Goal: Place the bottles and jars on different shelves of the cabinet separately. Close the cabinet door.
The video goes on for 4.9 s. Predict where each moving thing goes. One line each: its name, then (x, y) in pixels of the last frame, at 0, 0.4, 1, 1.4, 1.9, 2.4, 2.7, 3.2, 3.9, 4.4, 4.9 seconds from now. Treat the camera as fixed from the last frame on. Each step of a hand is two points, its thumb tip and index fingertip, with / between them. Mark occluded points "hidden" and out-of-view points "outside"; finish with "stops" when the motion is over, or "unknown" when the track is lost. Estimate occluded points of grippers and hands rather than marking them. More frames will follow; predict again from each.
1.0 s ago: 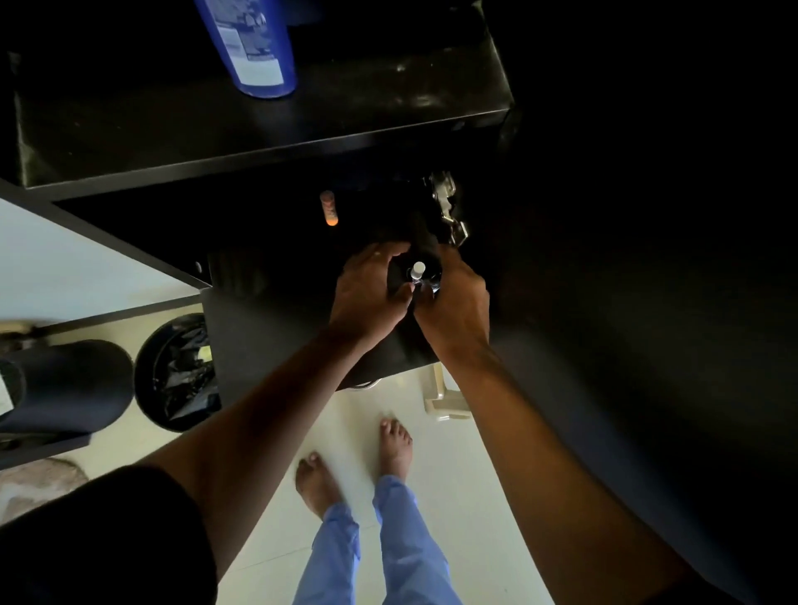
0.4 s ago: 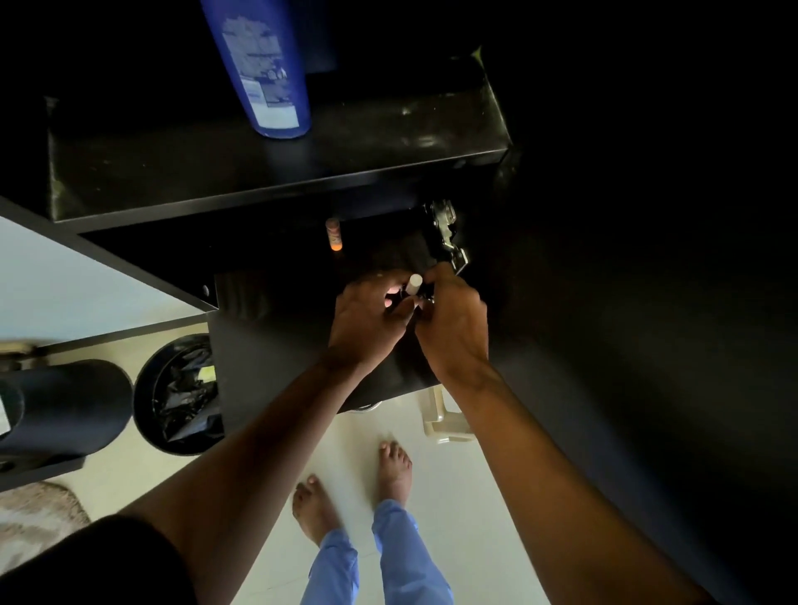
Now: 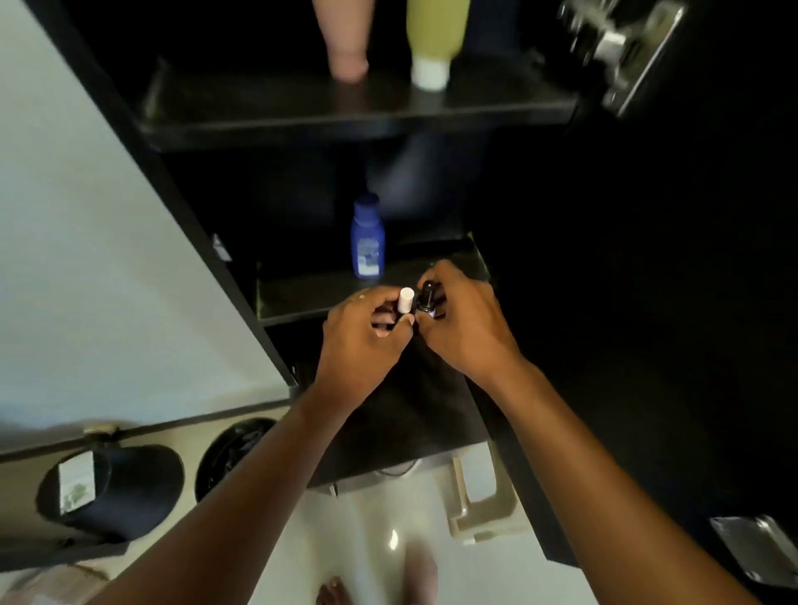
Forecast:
dark nail polish bottle with white cap: (405, 307) outside hidden hidden hidden hidden hidden hidden hidden hidden hidden
pale blue nail polish bottle with black cap: (428, 302) outside hidden hidden hidden hidden hidden hidden hidden hidden hidden
black cabinet door with mirror front: (661, 274) (661, 274) (661, 274) (661, 274) (661, 274) (661, 274) (661, 274) (661, 274) (661, 274) outside (781, 77)
left hand: (409, 318)/(406, 294) outside unknown
right hand: (419, 319)/(422, 290) outside unknown

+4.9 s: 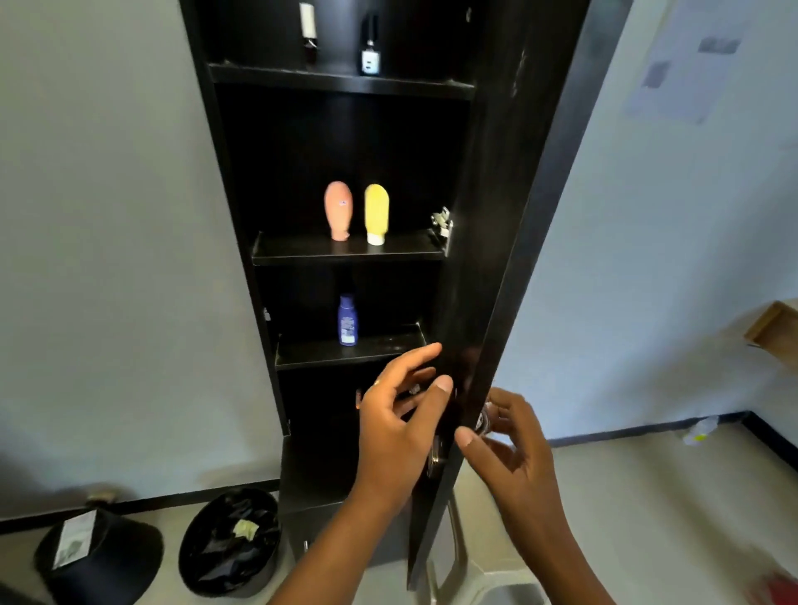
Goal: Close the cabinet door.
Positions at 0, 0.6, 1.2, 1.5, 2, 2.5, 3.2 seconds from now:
black cabinet door with mirror front: (501, 243) (358, 166) (369, 186) (381, 200) (387, 204) (388, 194) (383, 184)
left hand: (441, 380)/(436, 346) (280, 248)/(234, 202) (200, 189)/(210, 175) (205, 184)/(219, 176) (212, 198)/(211, 182) (214, 182)/(237, 212) (222, 179)/(236, 205)
right hand: (462, 434)/(479, 392) (265, 367)/(307, 353) (222, 305)/(260, 312) (224, 290)/(259, 286) (239, 276)/(260, 266) (246, 267)/(263, 257) (253, 268)/(267, 247)

